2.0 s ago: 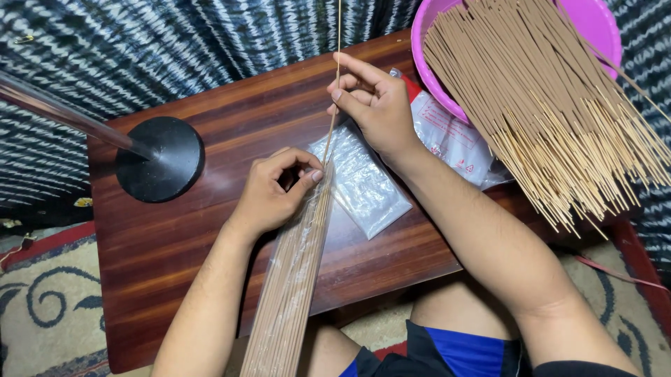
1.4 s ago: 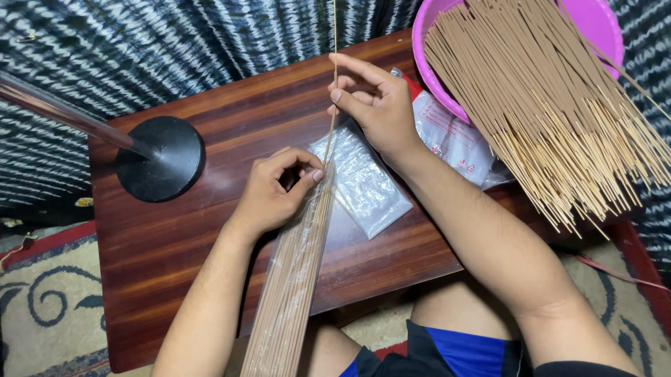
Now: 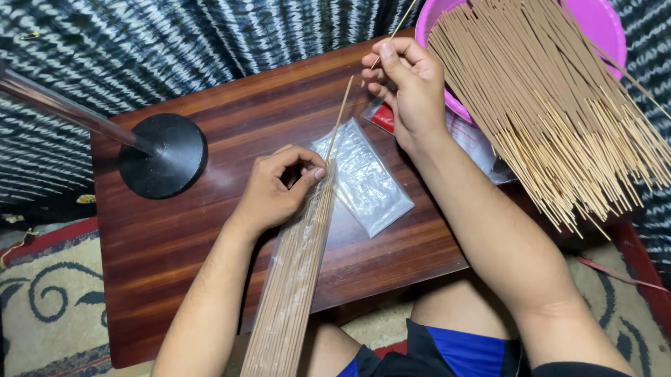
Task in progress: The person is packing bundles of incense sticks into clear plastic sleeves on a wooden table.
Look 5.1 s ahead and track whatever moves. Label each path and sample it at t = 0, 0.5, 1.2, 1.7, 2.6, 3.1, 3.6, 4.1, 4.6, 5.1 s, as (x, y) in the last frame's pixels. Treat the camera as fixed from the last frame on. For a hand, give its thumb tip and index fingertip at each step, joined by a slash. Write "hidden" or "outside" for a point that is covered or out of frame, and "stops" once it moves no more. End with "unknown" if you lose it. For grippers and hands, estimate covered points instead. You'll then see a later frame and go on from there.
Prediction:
single incense stick: (394, 35) (443, 59) (488, 16) (497, 26) hidden hidden hidden hidden hidden hidden
single incense stick: hidden hidden hidden hidden hidden hidden (387, 75) (408, 70) (345, 80) (318, 104)
left hand: (320, 175)/(323, 168) (321, 175)/(324, 168) (314, 168)/(316, 163) (316, 171)/(318, 164) (314, 171)/(316, 164) (315, 173)/(319, 165) (311, 170)/(314, 161) (302, 163)/(302, 160) stops
right hand: (386, 49)/(377, 48) (380, 56)/(389, 33) (577, 6)/outside (525, 13)/(660, 20) (431, 76)/(448, 46) (485, 74)/(481, 27) (384, 75)/(377, 63) (357, 89)/(355, 108) (320, 123)/(324, 136) (313, 142)/(295, 139)

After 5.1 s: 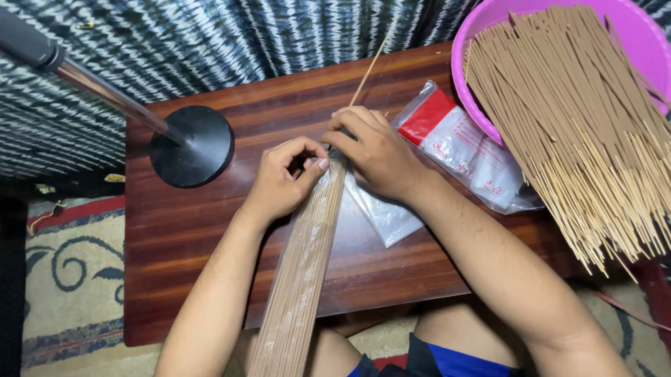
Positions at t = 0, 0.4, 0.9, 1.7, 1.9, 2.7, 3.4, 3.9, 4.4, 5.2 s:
single incense stick: (349, 107) (354, 117) (349, 140) (328, 167) (317, 183) hidden hidden hidden hidden hidden
right hand: (341, 144)/(324, 139) (376, 91)/(414, 36) (368, 96)/(424, 34) (350, 113)/(355, 74) (342, 118)/(335, 101) (342, 158)/(315, 123) (430, 75)/(469, 18) (433, 78)/(472, 16) (435, 79)/(476, 19) (458, 134)/(458, 94)

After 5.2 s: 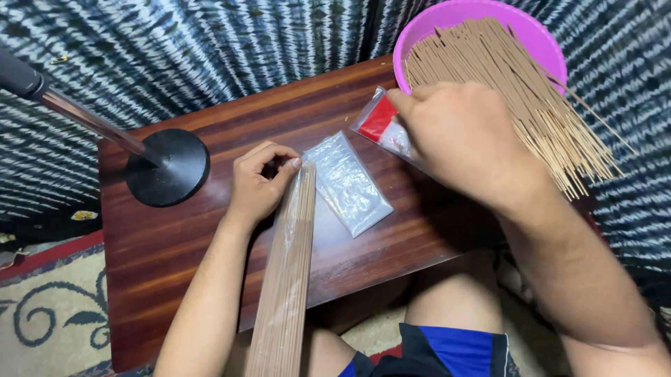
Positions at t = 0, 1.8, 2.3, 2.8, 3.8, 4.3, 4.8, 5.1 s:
clear plastic sleeve of incense sticks: (287, 274) (294, 258) (294, 249) (297, 252) (285, 285) (283, 287) (283, 286) (286, 279)
single incense stick: hidden hidden (443, 139) (443, 139) (451, 139) (447, 133) (417, 127) (291, 117)
right hand: (411, 124)/(406, 92) (438, 71)/(422, 70) (550, 40)/(548, 45) (468, 79)/(462, 77) (447, 146)/(434, 111) (448, 143)/(441, 123) (425, 137)/(429, 138) (301, 128)/(285, 117)

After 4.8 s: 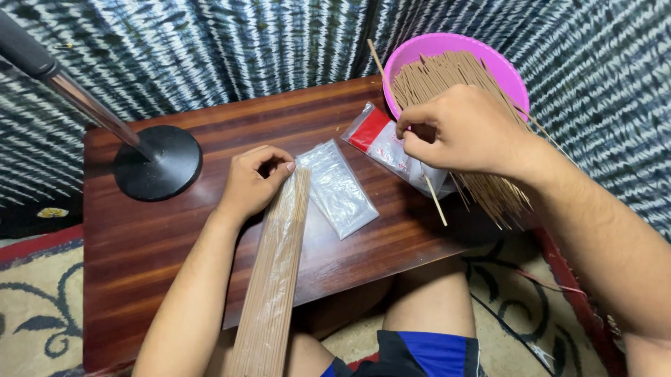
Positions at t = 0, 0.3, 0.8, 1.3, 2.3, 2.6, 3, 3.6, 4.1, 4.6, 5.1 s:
clear plastic sleeve of incense sticks: (273, 276) (275, 271) (278, 271) (276, 265) stops
single incense stick: (405, 128) (307, 102) (372, 64) (376, 83) (311, 125) (304, 142) (296, 166) (283, 163) stops
right hand: (411, 136)/(414, 138) (313, 114)/(301, 104) (377, 63)/(368, 67) (387, 79)/(379, 75) (318, 110)/(334, 71) (314, 121)/(330, 75) (300, 139)/(312, 84) (338, 121)/(333, 118) (343, 135)/(343, 132) (320, 124)/(317, 129) (304, 131)/(303, 139)

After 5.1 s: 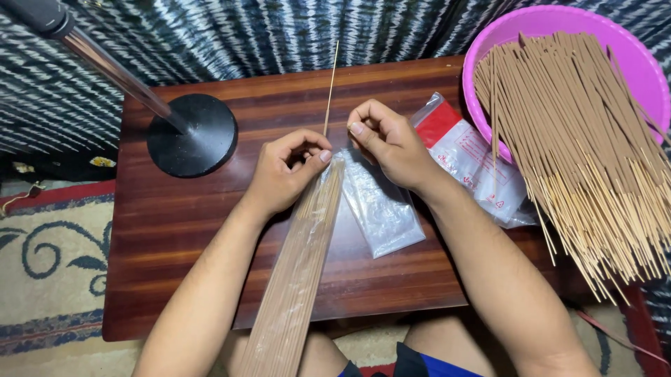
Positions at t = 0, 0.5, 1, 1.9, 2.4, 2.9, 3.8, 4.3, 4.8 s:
single incense stick: (321, 159) (321, 175) (320, 188) hidden hidden hidden hidden hidden hidden
left hand: (330, 154)/(330, 150) (331, 159)/(330, 146) (324, 153)/(327, 143) (319, 146)/(319, 142) (326, 144)/(322, 142) stops
right hand: (353, 121)/(351, 130) (345, 122)/(342, 128) (354, 114)/(352, 121) (342, 132)/(337, 132) (334, 137)/(335, 139) (331, 143)/(333, 146) (330, 143)/(331, 146) (328, 143)/(324, 141) (329, 144)/(324, 142)

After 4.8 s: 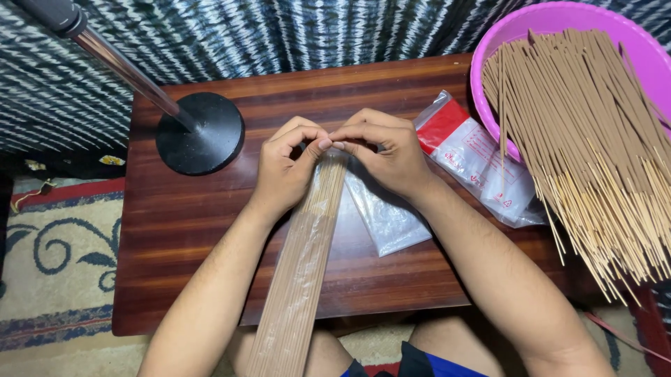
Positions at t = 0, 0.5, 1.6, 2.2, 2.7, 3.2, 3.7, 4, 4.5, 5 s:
left hand: (331, 137)/(333, 144) (329, 136)/(337, 139) (332, 139)/(339, 139) (332, 145)/(336, 141) (334, 146)/(339, 141) (338, 150)/(342, 144) stops
right hand: (333, 140)/(329, 138) (338, 139)/(331, 137) (365, 108)/(362, 112) (498, 64)/(487, 72) (546, 74)/(527, 72) (562, 81)/(542, 56) (525, 79)/(533, 78) (513, 79)/(527, 76) (506, 79)/(527, 74) (506, 80)/(540, 77)

